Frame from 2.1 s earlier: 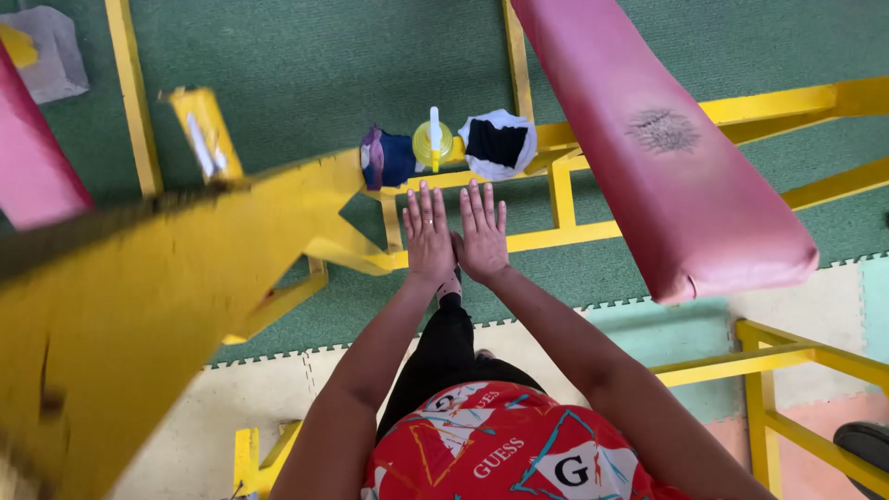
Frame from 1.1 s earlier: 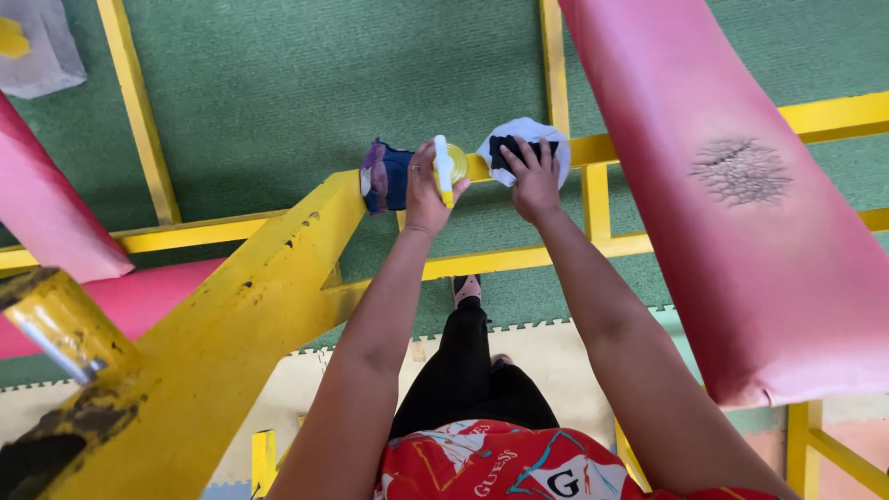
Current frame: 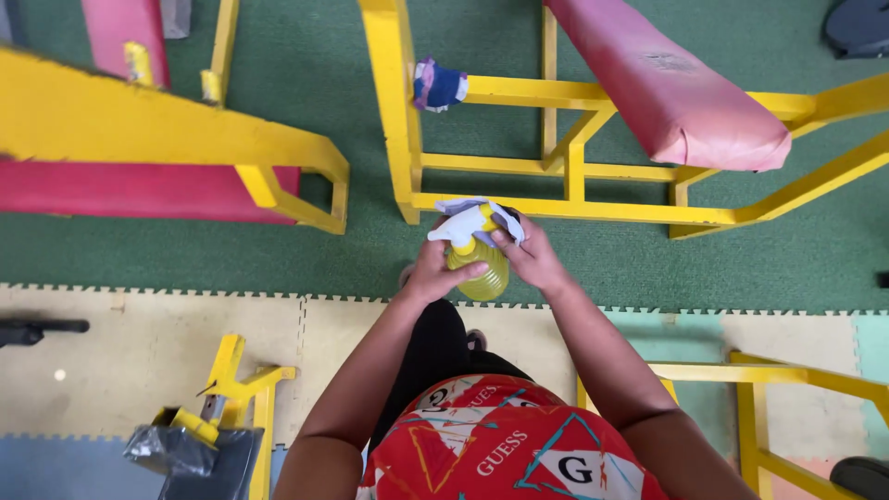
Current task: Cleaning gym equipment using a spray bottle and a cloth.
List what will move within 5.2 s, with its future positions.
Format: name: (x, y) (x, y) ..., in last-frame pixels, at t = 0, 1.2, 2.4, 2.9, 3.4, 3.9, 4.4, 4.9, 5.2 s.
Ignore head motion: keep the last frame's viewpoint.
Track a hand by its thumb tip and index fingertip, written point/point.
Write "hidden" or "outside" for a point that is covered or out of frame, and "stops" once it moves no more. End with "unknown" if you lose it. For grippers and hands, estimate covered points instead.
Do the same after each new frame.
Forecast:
yellow spray bottle with white trigger head: (474, 258) (464, 304) (795, 133) (855, 57) (812, 118) (737, 188) (713, 196) (697, 196) (682, 196)
white and black cleaning cloth: (497, 218) (508, 283) (861, 100) (856, 40) (840, 22) (819, 53) (818, 58) (771, 123) (777, 122)
left hand: (486, 267)/(473, 217) (485, 319)/(491, 284) (783, 160)/(812, 117) (829, 99)/(849, 32) (805, 151)/(778, 100) (722, 199)/(706, 176) (700, 215)/(686, 189) (687, 216)/(673, 187) (676, 214)/(663, 183)
right hand: (494, 235)/(489, 219) (494, 291)/(502, 282) (826, 120)/(851, 95) (836, 61)/(850, 37) (841, 31)/(834, 16) (810, 57)/(803, 38) (804, 72)/(810, 42) (740, 152)/(753, 112) (749, 148)/(769, 114)

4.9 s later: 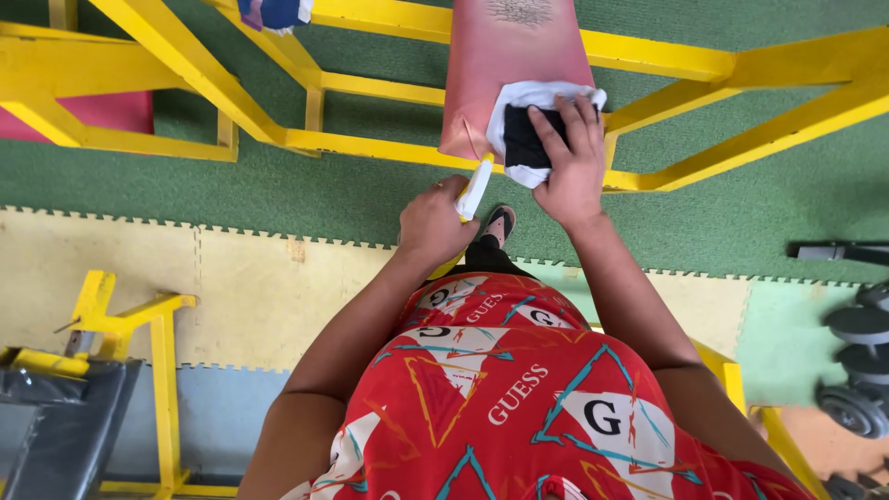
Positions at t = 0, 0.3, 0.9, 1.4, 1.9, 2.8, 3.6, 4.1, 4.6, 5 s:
yellow spray bottle with white trigger head: (468, 206) (453, 203) (423, 191) (423, 195) (419, 152) (416, 98) (428, 43) (448, 27) (469, 22) (456, 31)
white and black cleaning cloth: (539, 132) (562, 126) (505, 105) (555, 131) (492, 102) (548, 41) (525, 10) (526, 85) (482, 80) (547, 62)
left hand: (471, 221)/(464, 184) (459, 218)/(453, 178) (429, 204)/(424, 155) (428, 201)/(432, 157) (423, 166)/(421, 115) (430, 108)/(447, 96) (434, 50)/(447, 6) (457, 30)/outside (464, 35)/(491, 2) (455, 36)/(484, 9)
right hand: (523, 157)/(534, 110) (544, 149)/(565, 111) (467, 123)/(475, 85) (533, 164)/(538, 124) (478, 131)/(487, 96) (538, 61)/(545, 30) (526, 41)/(513, 7) (558, 122)/(511, 86) (470, 93)/(461, 63) (532, 95)/(536, 54)

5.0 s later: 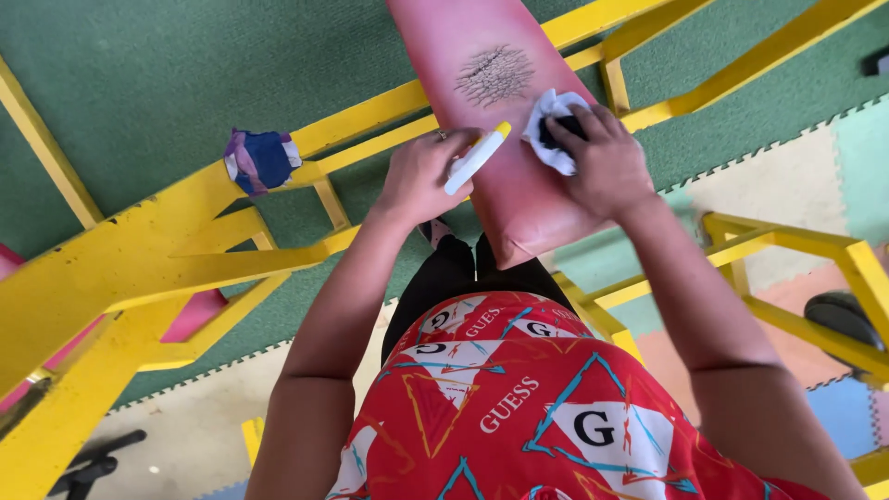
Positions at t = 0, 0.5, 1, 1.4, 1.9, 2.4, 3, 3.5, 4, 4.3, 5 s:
yellow spray bottle with white trigger head: (465, 167) (450, 178) (506, 117) (658, 27) (616, 49) (632, 69) (598, 79) (580, 89) (557, 96) (571, 101) (573, 104)
white and black cleaning cloth: (557, 131) (604, 145) (569, 154) (701, 20) outside outside (611, 14) outside outside (578, 25) (517, 45)
left hand: (466, 170)/(482, 136) (454, 181)/(464, 146) (523, 118)/(528, 59) (681, 3)/outside (629, 48)/(608, 25) (637, 75)/(628, 55) (600, 73)/(588, 60) (584, 85)/(572, 74) (567, 99)/(549, 89) (575, 103)/(554, 86) (563, 113)/(539, 92)
right hand: (556, 167)/(542, 129) (584, 172)/(591, 142) (566, 186)/(564, 146) (722, 1)/(697, 1) outside outside (604, 49)/(605, 5) (655, 11)/outside (680, 2)/outside (592, 50)/(571, 22) (509, 89)/(500, 58)

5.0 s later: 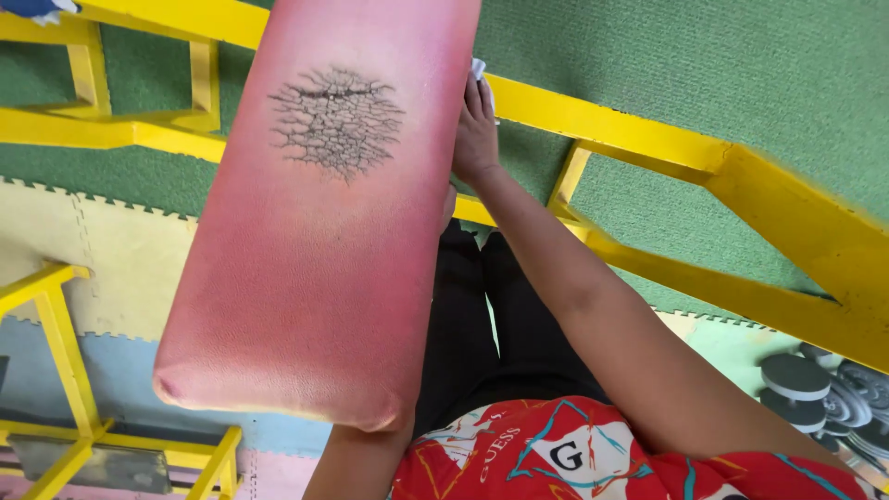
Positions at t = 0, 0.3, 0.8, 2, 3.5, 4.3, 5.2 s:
yellow spray bottle with white trigger head: (479, 195) (472, 203) (528, 219) (546, 201) (516, 214) (661, 258) (705, 398)
white and black cleaning cloth: (479, 75) (654, 136) (492, 79) (602, 149) (542, 109) (705, 195) (847, 388)
left hand: (465, 195)/(451, 157) (480, 196)/(476, 161) (531, 209)/(538, 176) (549, 199)/(552, 162) (526, 211)/(525, 173) (656, 276)/(673, 231) (690, 411)/(737, 382)
right hand: (443, 116)/(449, 74) (623, 156)/(640, 125) (510, 116)/(493, 73) (618, 147)/(607, 141) (533, 146)/(521, 99) (700, 235)/(700, 186) (841, 418)/(870, 394)

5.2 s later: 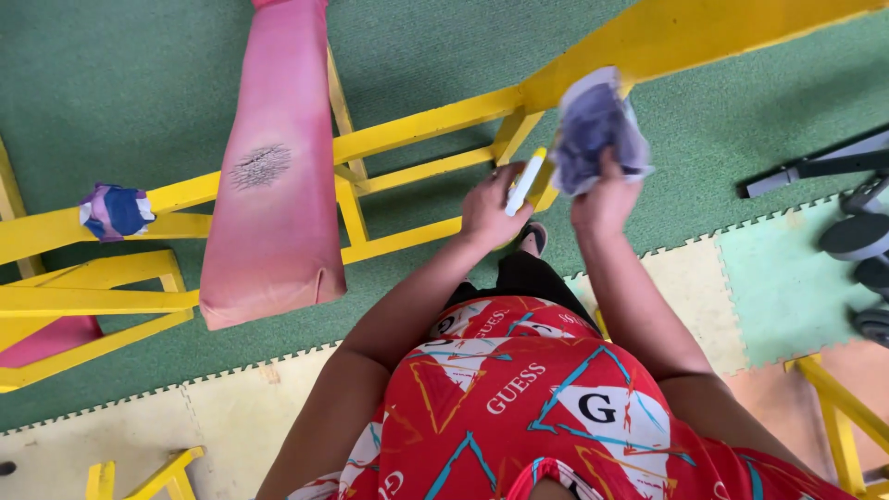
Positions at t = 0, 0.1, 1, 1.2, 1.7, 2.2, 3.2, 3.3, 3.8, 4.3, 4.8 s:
yellow spray bottle with white trigger head: (522, 187) (540, 180) (582, 155) (601, 151) (613, 157) (595, 155) (568, 170) (563, 173) (546, 166) (571, 163) (590, 162)
white and black cleaning cloth: (600, 131) (671, 129) (576, 154) (581, 150) (596, 138) (614, 124) (600, 112) (588, 129) (601, 122) (606, 131) (611, 122)
left hand: (526, 203)/(523, 164) (540, 192)/(540, 152) (589, 156)/(580, 125) (611, 156)/(598, 122) (628, 151)/(607, 119) (602, 162)/(590, 129) (577, 169)/(574, 140) (569, 175)/(567, 145) (553, 171)/(552, 139) (578, 167)/(580, 131) (595, 167)/(595, 128)
right hand: (609, 147)/(622, 126) (672, 142)/(686, 120) (570, 162)/(562, 160) (608, 130)/(595, 116) (628, 85)/(606, 76) (612, 126)/(618, 106) (584, 117)/(617, 92) (578, 144)/(604, 118) (596, 126)/(628, 113) (597, 148)/(624, 121) (601, 119)/(625, 97)

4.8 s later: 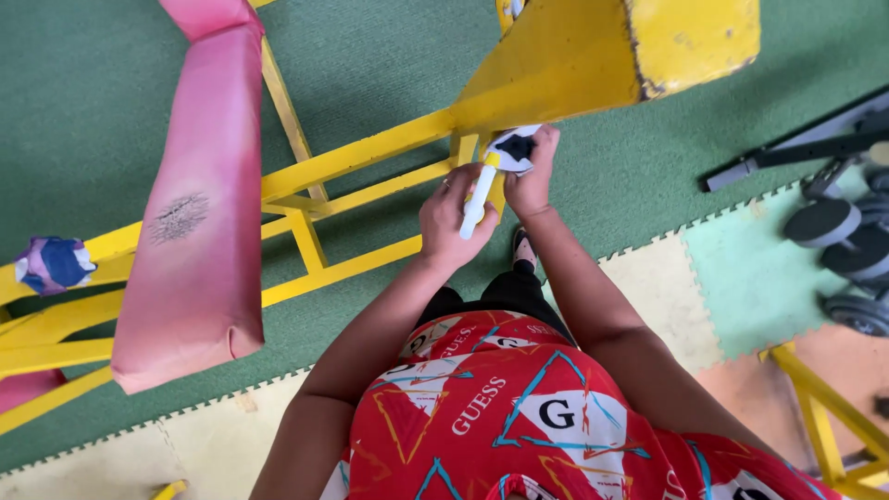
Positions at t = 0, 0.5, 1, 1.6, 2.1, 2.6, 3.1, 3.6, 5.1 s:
yellow spray bottle with white trigger head: (479, 199) (533, 193) (526, 208) (522, 193) (558, 159) (555, 175) (529, 184) (535, 181) (607, 122)
white and black cleaning cloth: (515, 149) (617, 116) (511, 139) (516, 146) (574, 79) (536, 108) (591, 118) (593, 113) (526, 33)
left hand: (487, 202)/(478, 166) (546, 183)/(530, 156) (534, 200)/(507, 178) (530, 189)/(504, 167) (567, 162)/(548, 143) (570, 175)/(541, 145) (540, 186)/(516, 153) (547, 181)/(523, 146) (603, 106)/(575, 101)
right hand: (506, 146)/(524, 123) (544, 130)/(566, 101) (517, 136)/(515, 124) (520, 156)/(513, 136) (569, 64)/(544, 49) (532, 84)/(520, 72) (581, 104)/(585, 72) (571, 96)/(575, 66) (536, 41)/outside

